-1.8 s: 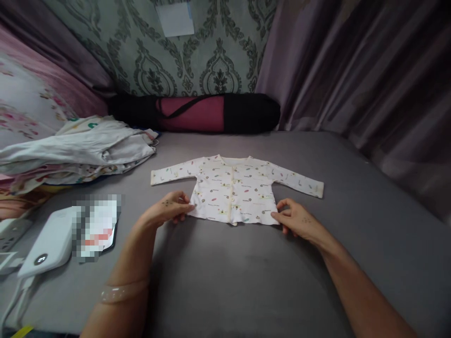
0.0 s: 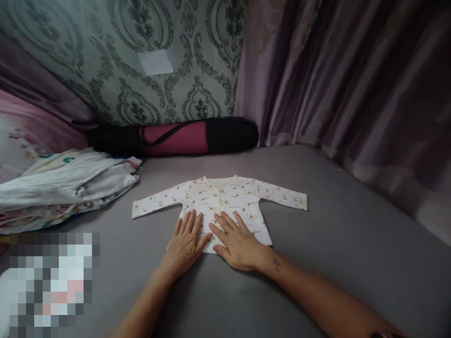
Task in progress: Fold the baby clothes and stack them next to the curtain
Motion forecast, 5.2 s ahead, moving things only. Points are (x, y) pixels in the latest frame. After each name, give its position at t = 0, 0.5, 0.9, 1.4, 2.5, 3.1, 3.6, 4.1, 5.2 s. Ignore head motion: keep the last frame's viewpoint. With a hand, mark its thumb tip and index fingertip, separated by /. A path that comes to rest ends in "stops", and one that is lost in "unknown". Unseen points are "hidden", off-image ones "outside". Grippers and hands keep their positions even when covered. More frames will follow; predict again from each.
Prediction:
left hand: (209, 236)/(202, 216) (235, 206)/(236, 200) (250, 188)/(254, 182) (254, 191)/(253, 181) (263, 201)/(255, 181) (216, 176)/(220, 181) (219, 186)/(220, 179) unknown
right hand: (213, 249)/(209, 226) (253, 193)/(255, 184) (275, 187)/(269, 187) (296, 190)/(297, 192) (268, 168)/(266, 169) (234, 173)/(231, 170) (265, 168)/(258, 168) (240, 186)/(246, 178) (226, 194)/(223, 182)

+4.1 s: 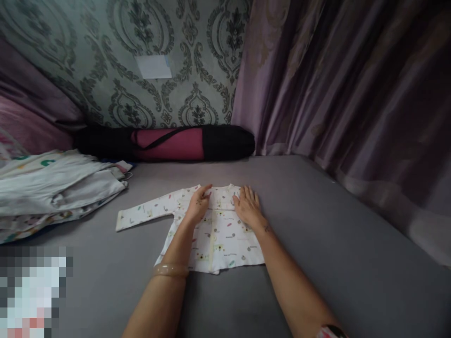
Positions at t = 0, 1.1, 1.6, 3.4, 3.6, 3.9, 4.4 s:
right hand: (235, 197)/(242, 188) (221, 205)/(218, 192) (221, 206)/(219, 193) (225, 198)/(231, 189) (221, 197)/(229, 187) (212, 195)/(216, 185) (191, 200)/(194, 189)

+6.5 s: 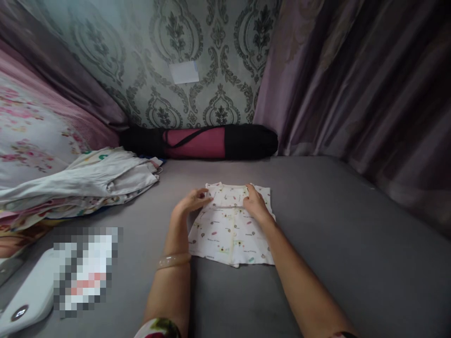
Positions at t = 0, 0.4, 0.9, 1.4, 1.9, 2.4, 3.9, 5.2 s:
left hand: (211, 198)/(209, 192) (208, 194)/(211, 187) (208, 199)/(212, 187) (212, 192)/(212, 185) (229, 198)/(222, 189) (224, 196)/(215, 188) (231, 201)/(225, 191) (226, 195)/(224, 186)
right hand: (247, 197)/(246, 185) (250, 196)/(242, 193) (252, 200)/(246, 196) (257, 197)/(252, 191) (233, 204)/(232, 192) (238, 201)/(243, 190) (233, 207)/(235, 193) (246, 197)/(245, 188)

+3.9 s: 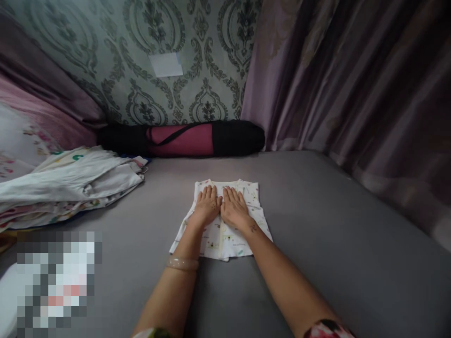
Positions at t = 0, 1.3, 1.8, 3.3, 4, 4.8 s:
white patterned baby shirt: (223, 220) (226, 217) (225, 217) (224, 216) (225, 198) (228, 194)
left hand: (220, 197)/(214, 188) (215, 192)/(212, 183) (209, 191)/(205, 182) (177, 233)/(187, 224) (192, 185)/(194, 190) (196, 183)/(190, 181)
right hand: (222, 203)/(224, 189) (235, 193)/(233, 183) (241, 188)/(240, 181) (268, 229)/(261, 227) (259, 188)/(256, 188) (258, 182)/(258, 182)

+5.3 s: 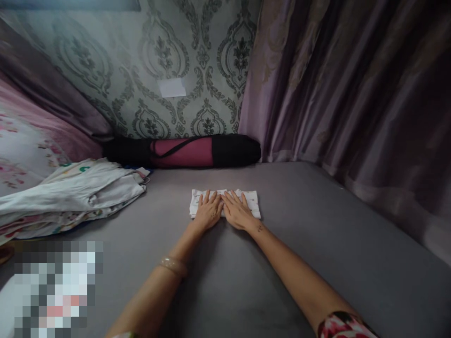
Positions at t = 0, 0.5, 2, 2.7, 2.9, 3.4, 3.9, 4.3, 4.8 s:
left hand: (223, 205)/(221, 196) (223, 207)/(221, 197) (215, 199)/(208, 191) (208, 201)/(198, 194) (206, 200)/(198, 193) (204, 199)/(195, 193) (217, 202)/(211, 195) (205, 200)/(202, 193) (190, 193)/(192, 188)
right hand: (225, 208)/(221, 196) (225, 209)/(222, 196) (232, 201)/(233, 192) (242, 200)/(246, 192) (244, 199)/(247, 192) (247, 198)/(252, 191) (235, 202)/(236, 194) (218, 204)/(219, 195) (208, 204)/(211, 194)

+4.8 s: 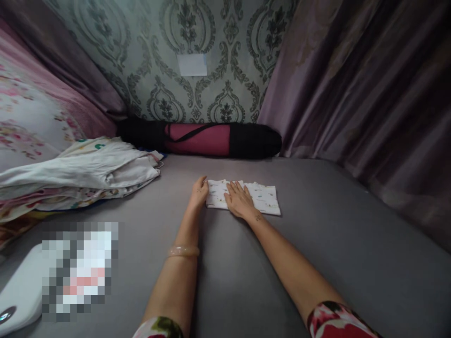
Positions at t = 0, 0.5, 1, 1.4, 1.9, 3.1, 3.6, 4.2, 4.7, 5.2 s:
left hand: (206, 180)/(207, 175) (199, 180)/(202, 175) (198, 180)/(201, 175) (205, 178)/(208, 173) (239, 194)/(237, 186) (229, 187)/(221, 179) (240, 193)/(233, 183) (219, 186)/(221, 179) (217, 185)/(219, 182) (224, 183)/(223, 184)
right hand: (225, 193)/(227, 183) (220, 193)/(222, 183) (202, 193)/(206, 182) (211, 188)/(213, 178) (242, 196)/(240, 186) (257, 190)/(260, 182) (244, 192)/(245, 182) (265, 189)/(261, 186) (265, 188)/(262, 187) (279, 187)/(277, 186)

